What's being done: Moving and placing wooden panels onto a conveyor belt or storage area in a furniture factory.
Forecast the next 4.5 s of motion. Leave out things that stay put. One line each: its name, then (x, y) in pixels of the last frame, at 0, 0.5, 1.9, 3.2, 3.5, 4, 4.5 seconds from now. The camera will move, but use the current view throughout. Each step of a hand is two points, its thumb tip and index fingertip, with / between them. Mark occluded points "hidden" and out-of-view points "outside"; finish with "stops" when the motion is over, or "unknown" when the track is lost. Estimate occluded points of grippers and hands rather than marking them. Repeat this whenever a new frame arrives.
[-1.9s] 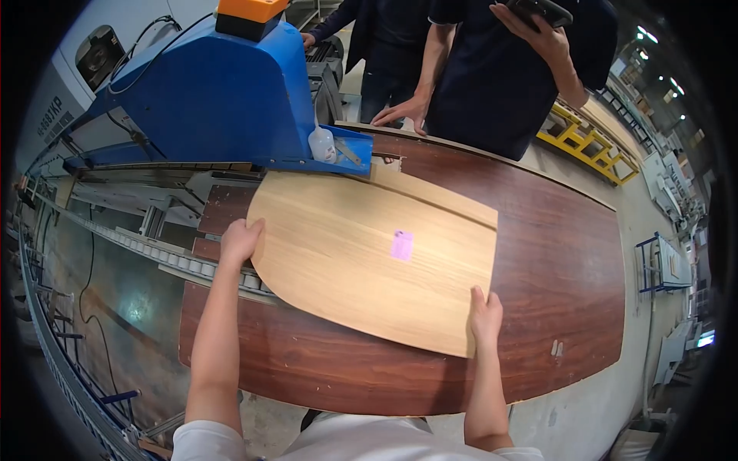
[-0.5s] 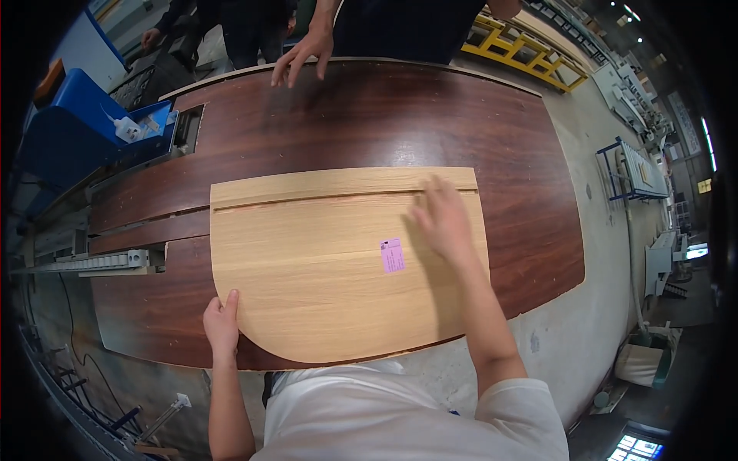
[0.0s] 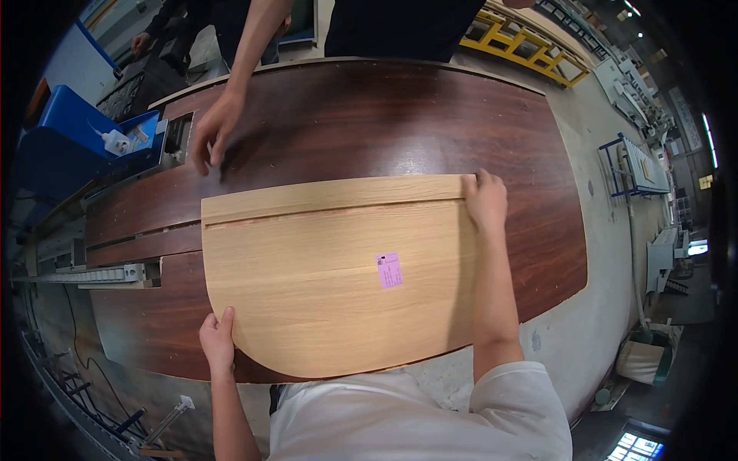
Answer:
grooved wooden panel with rounded corner: (340, 274) (351, 274) (390, 256) (365, 249) (359, 252) (338, 226) (338, 309)
left hand: (227, 307)/(232, 314) (242, 309)/(233, 310) (260, 312)/(250, 315) (250, 305)/(235, 298) (245, 296)/(236, 293) (182, 315)/(173, 291) (145, 306)/(168, 308)
right hand: (468, 176)/(481, 176) (474, 176)/(476, 174) (507, 170)/(504, 176) (488, 171)/(487, 170) (482, 171)/(481, 169) (578, 131)/(565, 131) (642, 223)/(630, 226)

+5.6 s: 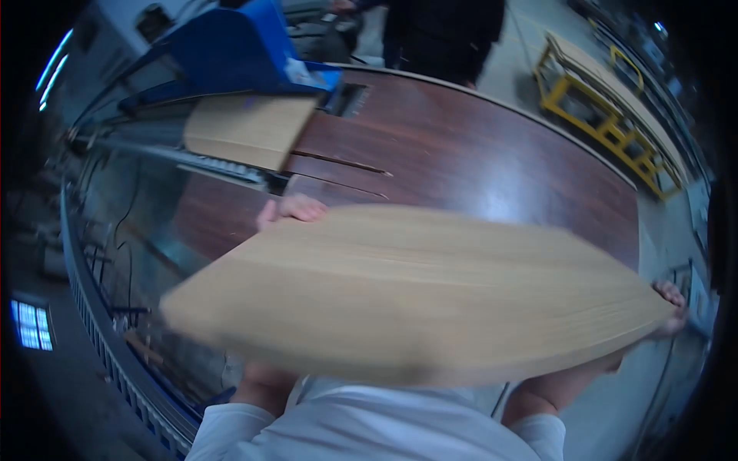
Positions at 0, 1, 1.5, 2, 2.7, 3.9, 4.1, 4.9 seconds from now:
grooved wooden panel with rounded corner: (415, 294) (455, 301) (447, 304) (453, 315) (421, 380) stops
grooved wooden panel with rounded corner: (248, 129) (248, 129) (248, 129) (248, 129) (284, 129) (372, 224) (411, 287) (466, 302)
left hand: (261, 214)/(298, 217) (355, 308)/(341, 286) (342, 314)/(336, 292) (358, 314)/(349, 286) (329, 181)/(335, 183) (321, 283)/(332, 273) (347, 319)/(359, 308) (337, 314)/(326, 324)
right hand: (684, 311)/(671, 307) (572, 243)/(578, 256) (548, 272)/(563, 265) (526, 298)/(547, 283) (377, 158)/(376, 167) (543, 312)/(534, 327) (547, 359)/(537, 371) (557, 340)/(549, 355)

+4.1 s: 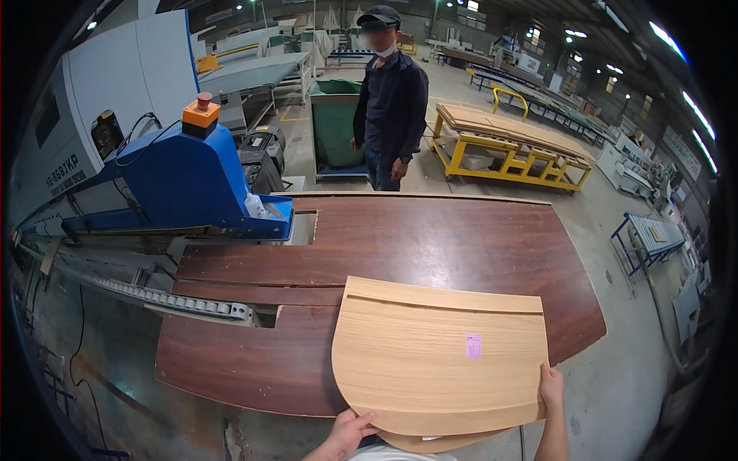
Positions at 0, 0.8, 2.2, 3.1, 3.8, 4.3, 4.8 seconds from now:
grooved wooden panel with rounded corner: (438, 355) (451, 359) (444, 361) (434, 358) (440, 361) (455, 358) (460, 359)
left hand: (374, 414)/(376, 402) (362, 413)/(355, 425) (341, 306)/(336, 303) (344, 307)/(342, 305) (337, 311)/(337, 311) (379, 347)/(358, 323) (362, 363)/(331, 350)
right hand: (543, 364)/(540, 377) (543, 347)/(543, 361) (540, 331)/(549, 335) (525, 282)/(524, 285) (527, 280)/(530, 276) (507, 327)/(520, 305) (530, 341)/(541, 330)

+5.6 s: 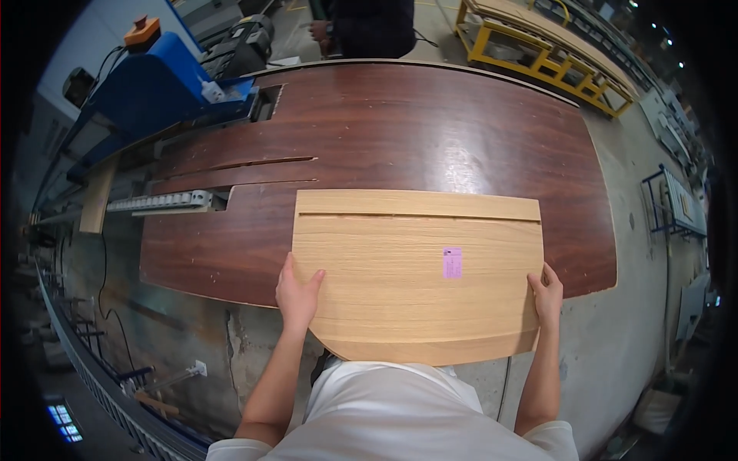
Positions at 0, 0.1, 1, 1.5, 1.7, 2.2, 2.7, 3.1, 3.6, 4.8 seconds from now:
grooved wooden panel with rounded corner: (417, 277) (413, 273) (409, 250) (409, 256) (410, 258) (406, 264) (413, 283) (406, 290) (437, 267) (316, 320)
plain rectangular wooden panel: (98, 194) (98, 194) (98, 194) (98, 194) (98, 194) (98, 194) (98, 194) (98, 194) (98, 194) (184, 189)
left hand: (318, 273)/(288, 255) (319, 274)/(288, 256) (313, 256)/(290, 236) (336, 232)/(318, 218) (339, 205)/(323, 185) (340, 209)/(333, 194) (347, 210)/(334, 193) (343, 238)/(331, 220) (305, 257)/(309, 248) (227, 223)/(233, 219)
right hand: (530, 275)/(536, 260) (530, 277)/(536, 262) (527, 259)/(534, 241) (554, 239)/(562, 236) (554, 239)/(563, 237) (555, 236)/(560, 235) (559, 245)/(561, 244) (559, 245)/(566, 241) (569, 246)/(581, 238) (452, 275)/(459, 254)

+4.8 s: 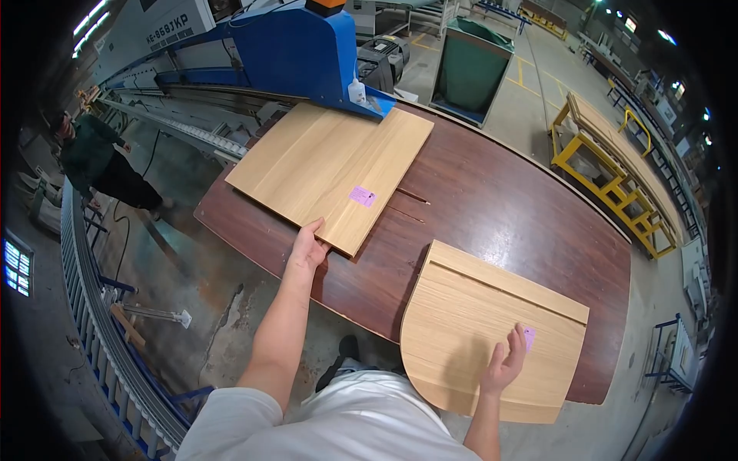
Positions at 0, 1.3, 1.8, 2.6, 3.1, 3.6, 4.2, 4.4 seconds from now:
grooved wooden panel with rounded corner: (490, 334) (490, 334) (490, 334) (490, 334) (490, 334) (490, 334) (558, 395) (568, 399)
plain rectangular wooden panel: (332, 171) (305, 231) (331, 245) (216, 313) (127, 332) (127, 332) hidden hidden
left hand: (320, 216)/(323, 215) (278, 293)/(286, 278) (241, 280)/(255, 272) (236, 365)/(236, 350) (240, 418)/(241, 401) (386, 363)/(389, 361) (386, 358)/(393, 351) (379, 366)/(383, 360)
right hand: (500, 345)/(513, 331) (423, 279)/(412, 260) (476, 258)/(456, 225) (244, 225)/(233, 215) (140, 259)/(153, 258) (495, 348)/(493, 336) (547, 398)/(542, 400) (544, 395)/(535, 397)

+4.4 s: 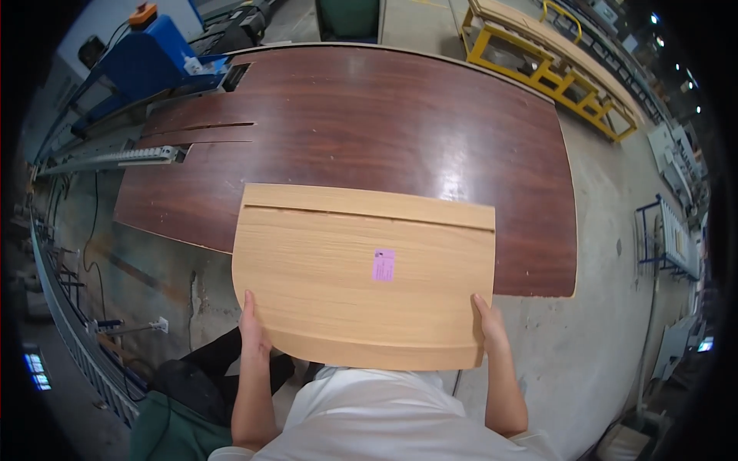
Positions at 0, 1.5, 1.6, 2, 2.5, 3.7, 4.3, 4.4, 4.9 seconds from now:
grooved wooden panel with rounded corner: hidden hidden hidden (654, 215) (658, 187) hidden hidden hidden hidden
grooved wooden panel with rounded corner: (367, 277) (697, 294) (697, 278) (701, 226) (694, 192) (656, 98) (632, 62) (629, 58) (604, 37)
left hand: (247, 287)/(263, 282) (607, 229)/(602, 224) (604, 218)/(600, 215) (624, 201)/(618, 199) (640, 175)/(634, 176) (623, 101)/(618, 101) (603, 72)/(598, 74) (601, 71)/(597, 73) (579, 55)/(575, 58)
right hand: (476, 294)/(471, 298) (629, 351)/(622, 345) (635, 338)/(628, 333) (655, 312)/(649, 307) (665, 256)/(661, 256) (647, 133)/(645, 134) (628, 99)/(625, 100) (625, 95)/(622, 97) (604, 75)/(601, 77)

